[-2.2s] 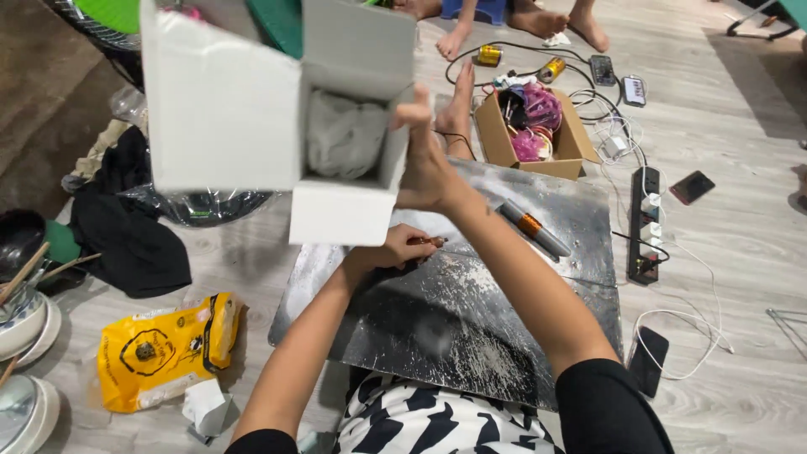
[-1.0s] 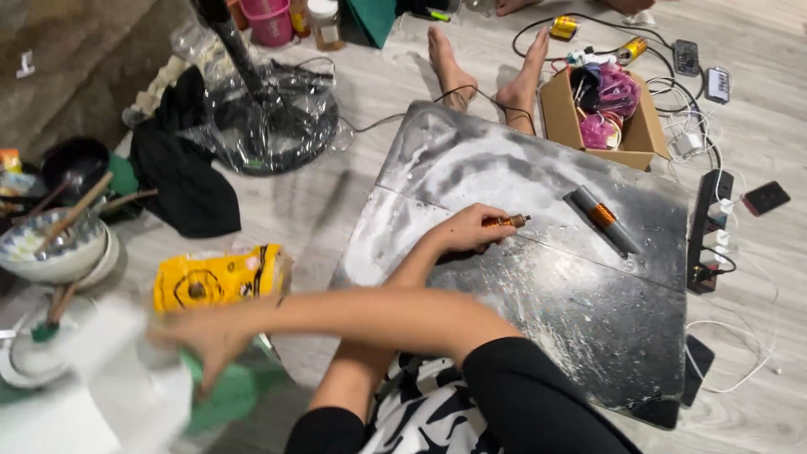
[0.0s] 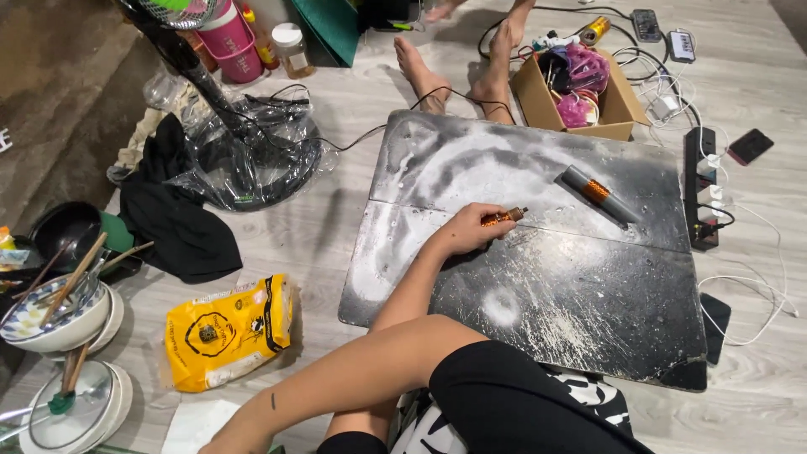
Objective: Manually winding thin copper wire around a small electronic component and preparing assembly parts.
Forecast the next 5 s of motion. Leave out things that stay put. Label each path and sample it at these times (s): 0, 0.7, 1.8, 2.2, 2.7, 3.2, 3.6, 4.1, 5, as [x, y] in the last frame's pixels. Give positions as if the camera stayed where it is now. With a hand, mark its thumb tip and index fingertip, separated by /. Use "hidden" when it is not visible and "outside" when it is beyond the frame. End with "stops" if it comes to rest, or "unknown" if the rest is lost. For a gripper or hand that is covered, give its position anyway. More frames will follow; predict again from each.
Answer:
green and white carton: [141, 444] [107, 433] outside [235, 431] stops
small brown copper-wound component: [502, 217] [505, 210] [500, 210] [478, 199] [479, 173] [462, 154] [444, 142] [458, 150] [483, 175]
left hand: [512, 227]/[511, 229] [511, 221]/[509, 223] [507, 221]/[511, 218] [493, 211]/[491, 204] [496, 178]/[496, 177] [476, 148]/[478, 157] [455, 131]/[456, 142] [470, 144]/[469, 154] [499, 177]/[498, 183]
right hand: outside [187, 385]/[161, 398] [230, 445]/outside [520, 170]/[510, 167] [530, 215]/[518, 192] [536, 213]/[535, 202] [548, 208]/[533, 201] [537, 211]/[534, 208] [522, 242]/[530, 186]

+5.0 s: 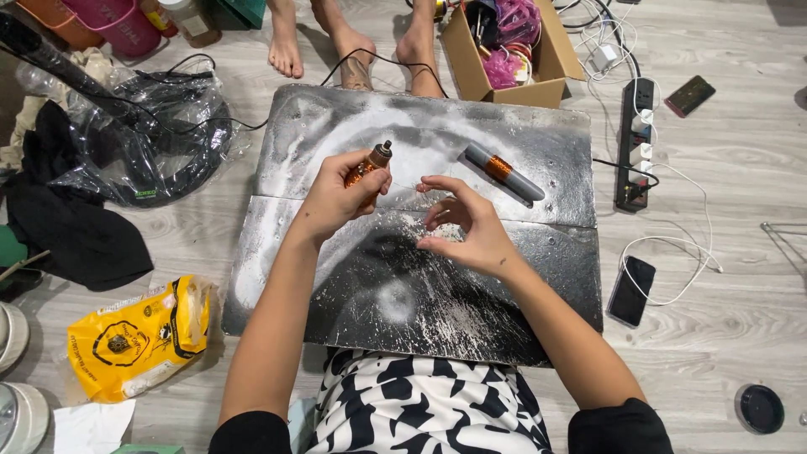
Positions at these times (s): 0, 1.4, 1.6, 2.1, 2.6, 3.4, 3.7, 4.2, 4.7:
small brown copper-wound component: [368, 168] [386, 178] [383, 174] [391, 175] [382, 167] [380, 173] [377, 171] [399, 182] [393, 182]
left hand: [385, 170]/[388, 175] [405, 188]/[401, 199] [401, 178]/[397, 192] [410, 179]/[409, 187] [396, 174]/[391, 180] [394, 178]/[390, 183] [393, 177]/[388, 183] [414, 191]/[412, 195] [406, 179]/[405, 185]
right hand: [417, 243]/[424, 176] [447, 192]/[433, 195] [438, 205]/[434, 194] [433, 200]/[441, 199] [439, 201]/[436, 190] [444, 201]/[426, 198] [436, 197]/[428, 192] [441, 187]/[440, 184] [441, 192]/[434, 182]

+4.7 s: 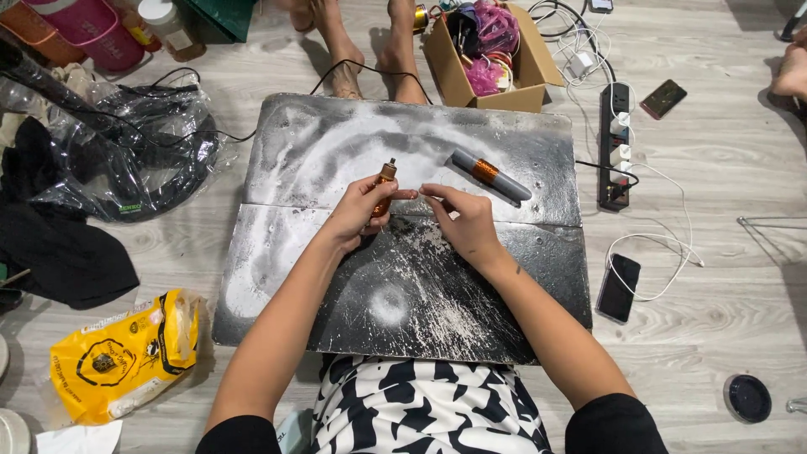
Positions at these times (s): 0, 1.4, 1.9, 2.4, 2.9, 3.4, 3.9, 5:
small brown copper-wound component: [383, 187] [387, 187] [390, 191] [372, 178] [357, 172] [301, 159] [217, 153] [101, 206]
left hand: [396, 184]/[395, 190] [397, 190]/[395, 196] [407, 202]/[407, 203] [392, 183]/[389, 186] [366, 163]/[366, 167] [307, 147]/[309, 152] [220, 133]/[223, 139] [103, 195]/[105, 194]
right hand: [431, 196]/[423, 186] [420, 215]/[414, 196] [436, 199]/[433, 183] [439, 197]/[433, 184] [439, 198]/[436, 178] [492, 196]/[489, 192] [535, 223]/[535, 219] [573, 209]/[581, 203]

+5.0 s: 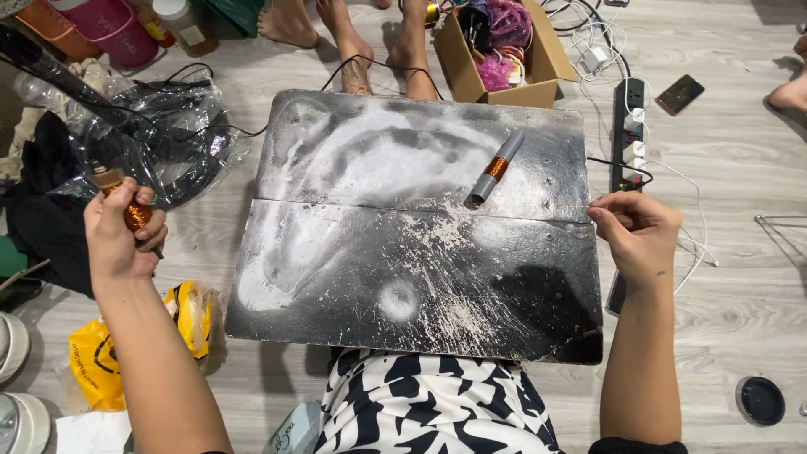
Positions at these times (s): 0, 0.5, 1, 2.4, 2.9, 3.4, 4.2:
small brown copper-wound component: [124, 199] [214, 186] [321, 173] [426, 229] [437, 194] [428, 188] [434, 198]
left hand: [126, 189]/[127, 187] [229, 176]/[232, 176] [352, 184]/[347, 182] [431, 239]/[430, 229] [432, 192]/[440, 211] [432, 189]/[442, 198] [444, 195]/[448, 197]
right hand: [591, 210]/[600, 203] [535, 265]/[535, 255] [564, 203]/[562, 186] [451, 224]/[450, 219] [452, 212]/[449, 209] [455, 201]/[452, 204] [457, 204]/[456, 207]

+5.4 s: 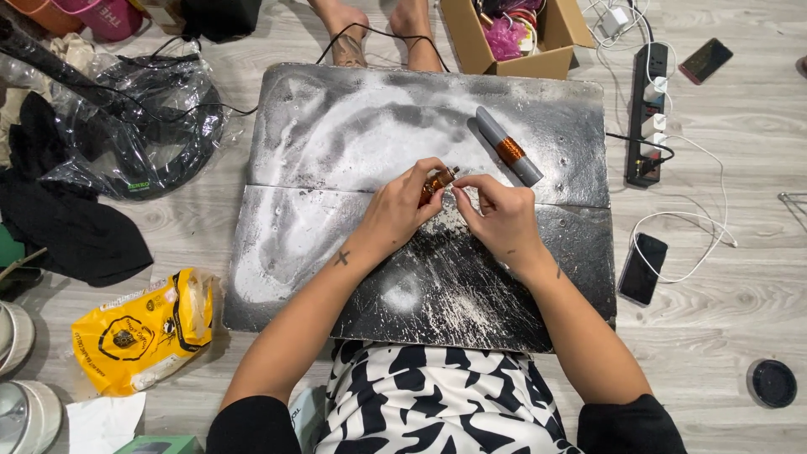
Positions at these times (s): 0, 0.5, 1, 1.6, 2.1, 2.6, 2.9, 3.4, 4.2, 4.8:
small brown copper-wound component: [435, 184] [439, 178] [431, 174] [429, 174] [433, 172] [433, 164] [425, 163] [433, 169] [429, 166] [420, 174]
left hand: [438, 188]/[440, 167] [441, 188]/[450, 177] [434, 182]/[443, 172] [432, 183]/[441, 173] [435, 186]/[438, 175] [430, 177]/[433, 171] [422, 176]/[425, 170] [432, 185]/[435, 174] [428, 183]/[432, 173] [429, 178]/[428, 157]
right hand: [459, 188]/[456, 184] [466, 187]/[459, 189] [465, 188]/[463, 187] [454, 200]/[450, 184] [452, 201]/[442, 186] [450, 213]/[449, 194] [438, 206]/[446, 185] [446, 203]/[443, 193] [444, 197]/[437, 178] [449, 196]/[449, 175]

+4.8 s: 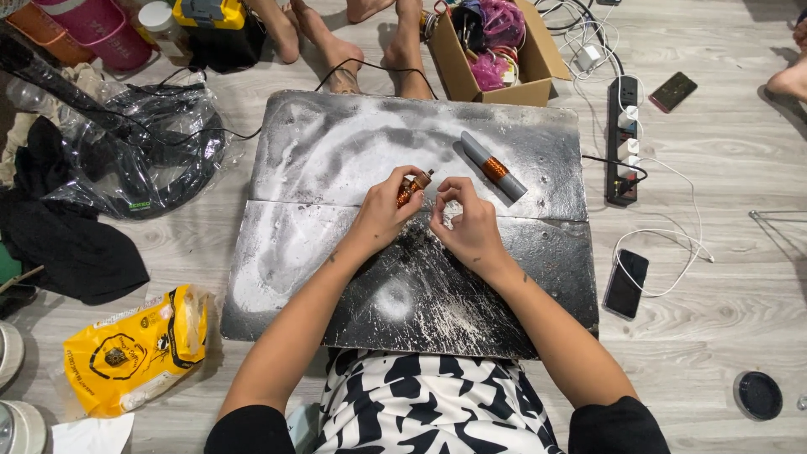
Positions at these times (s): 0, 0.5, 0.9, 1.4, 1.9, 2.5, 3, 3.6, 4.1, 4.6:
small brown copper-wound component: [412, 188] [406, 182] [402, 182] [418, 190] [415, 186] [419, 191] [415, 190] [414, 193] [421, 222] [423, 232]
left hand: [421, 192]/[419, 173] [416, 181]/[422, 182] [412, 178]/[416, 175] [429, 186]/[431, 183] [424, 185]/[429, 181] [428, 189]/[432, 186] [425, 187]/[427, 184] [426, 198]/[430, 187] [425, 240]/[432, 197] [427, 245]/[422, 213]
right hand: [440, 208]/[439, 188] [445, 210]/[443, 189] [441, 218]/[436, 184] [436, 208]/[443, 188] [438, 215]/[443, 189] [438, 211]/[447, 180] [439, 214]/[447, 185] [437, 204]/[432, 202] [450, 221]/[440, 211] [439, 223]/[436, 225]

